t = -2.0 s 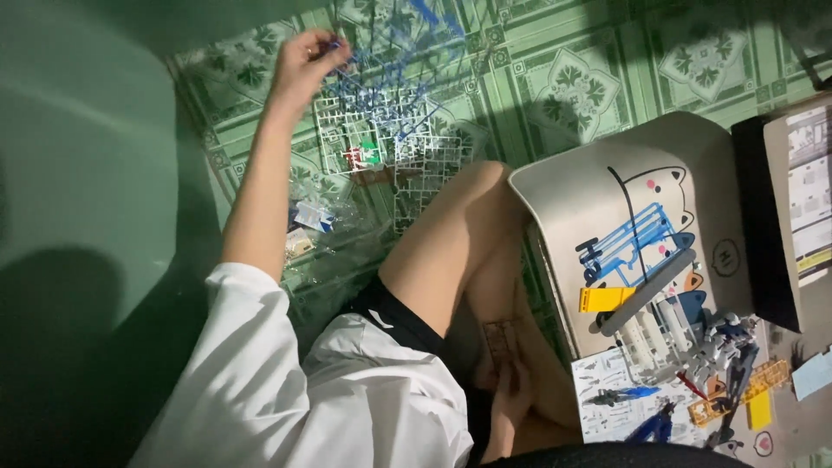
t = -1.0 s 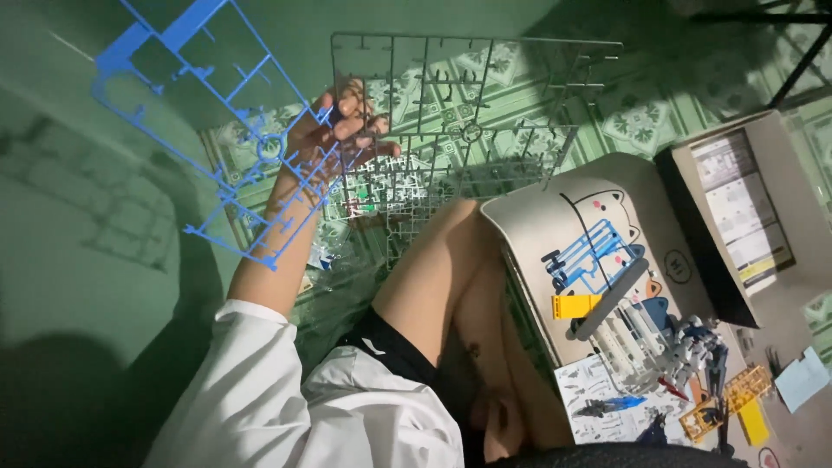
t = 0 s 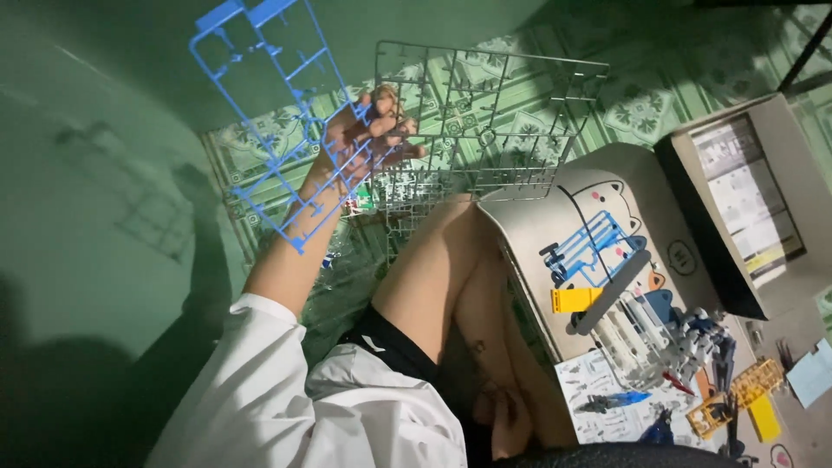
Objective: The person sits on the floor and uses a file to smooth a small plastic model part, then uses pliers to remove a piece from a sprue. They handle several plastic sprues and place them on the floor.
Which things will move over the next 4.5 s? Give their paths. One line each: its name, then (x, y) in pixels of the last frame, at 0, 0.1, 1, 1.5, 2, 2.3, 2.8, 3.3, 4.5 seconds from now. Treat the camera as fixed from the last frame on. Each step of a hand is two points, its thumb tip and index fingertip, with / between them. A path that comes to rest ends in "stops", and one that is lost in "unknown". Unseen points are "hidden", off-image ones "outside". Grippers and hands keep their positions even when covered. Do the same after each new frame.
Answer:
bunch of blue and dark gray sprues: (383, 130) (386, 129) (377, 121) (368, 122) (355, 110) (391, 123) (391, 113) (455, 110) (455, 110)
white rectangular sprue: (397, 185) (397, 185) (397, 185) (397, 185) (397, 185) (397, 185) (397, 185) (397, 185) (398, 148)
left hand: (362, 98)/(376, 108) (360, 97)/(375, 107) (352, 95)/(365, 108) (350, 97)/(363, 110) (337, 92)/(352, 104) (348, 117)/(348, 121) (339, 104)/(341, 109) (346, 190)/(329, 154) (337, 96)/(351, 94)

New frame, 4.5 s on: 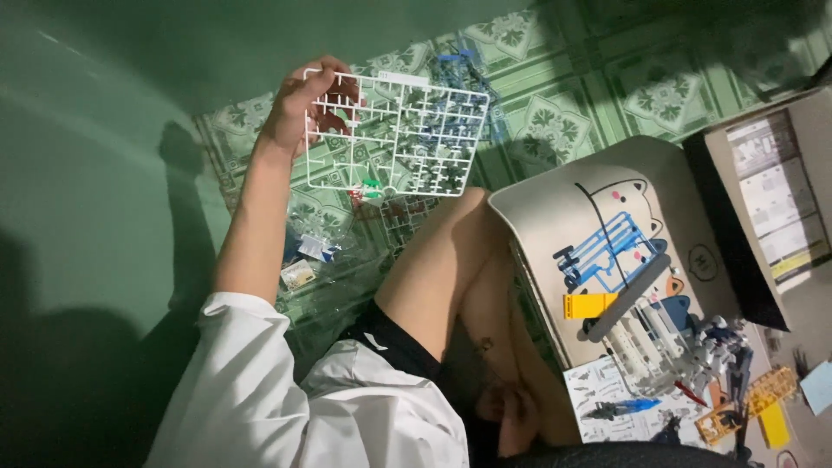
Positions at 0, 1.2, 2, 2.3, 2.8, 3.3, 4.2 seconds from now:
white rectangular sprue: (397, 133) (611, 289) (587, 261) (580, 259) (550, 244) (495, 188) (433, 109)
left hand: (334, 78)/(349, 76) (535, 181)/(545, 190) (530, 169)/(541, 178) (519, 151)/(539, 178) (498, 152)/(519, 172) (429, 113)/(453, 133) (381, 81)/(378, 82)

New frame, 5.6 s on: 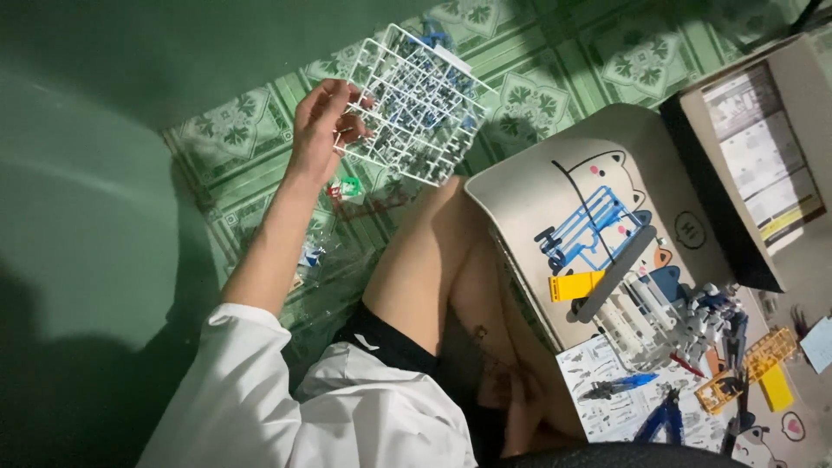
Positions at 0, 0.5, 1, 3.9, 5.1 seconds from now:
pair of white sprues: (413, 107) (545, 137) (617, 230) (647, 346) (602, 283)
small dark gray sprue: hidden hidden (625, 462) (631, 405) (631, 405)
left hand: (343, 89)/(353, 91) (437, 96)/(445, 99) (522, 164)/(526, 164) (561, 297)/(563, 286) (567, 244)/(560, 240)
right hand: (515, 377)/(511, 368) (515, 380)/(508, 384) outside/(635, 463) outside outside

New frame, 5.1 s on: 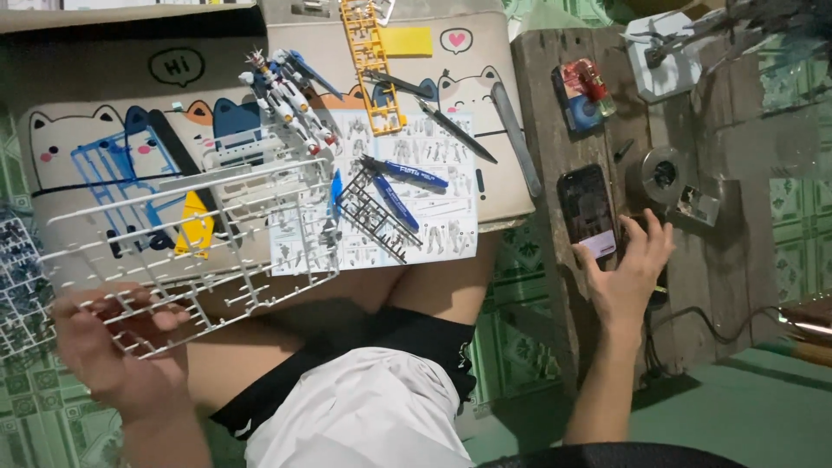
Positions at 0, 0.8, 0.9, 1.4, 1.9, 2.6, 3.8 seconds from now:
pair of white sprues: (195, 254) (334, 229) (336, 231) (315, 231) (236, 222) outside outside
small green sticker sheet with white back: (100, 368) (100, 368) (100, 368) (100, 368) (100, 368) (100, 368) outside
left hand: (81, 312)/(96, 302) (230, 267)/(243, 256) (227, 265)/(245, 257) (185, 272)/(215, 261) (83, 299)/(107, 290) outside outside
right hand: (577, 246)/(620, 221) (446, 314)/(454, 292) (441, 316)/(453, 309) (420, 317)/(457, 303) (446, 301)/(461, 288) (454, 303)/(477, 307) (447, 320)/(446, 301)

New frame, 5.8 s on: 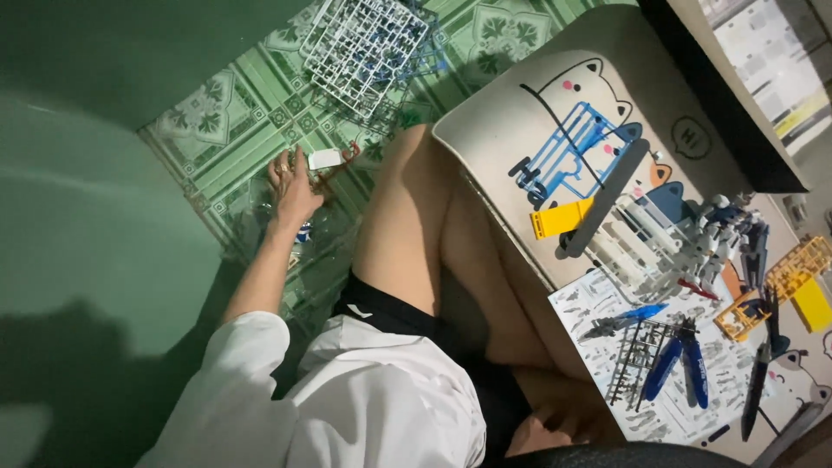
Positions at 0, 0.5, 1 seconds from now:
left hand: (318, 195)/(298, 149) (323, 171)/(315, 152) (364, 196)/(361, 173)

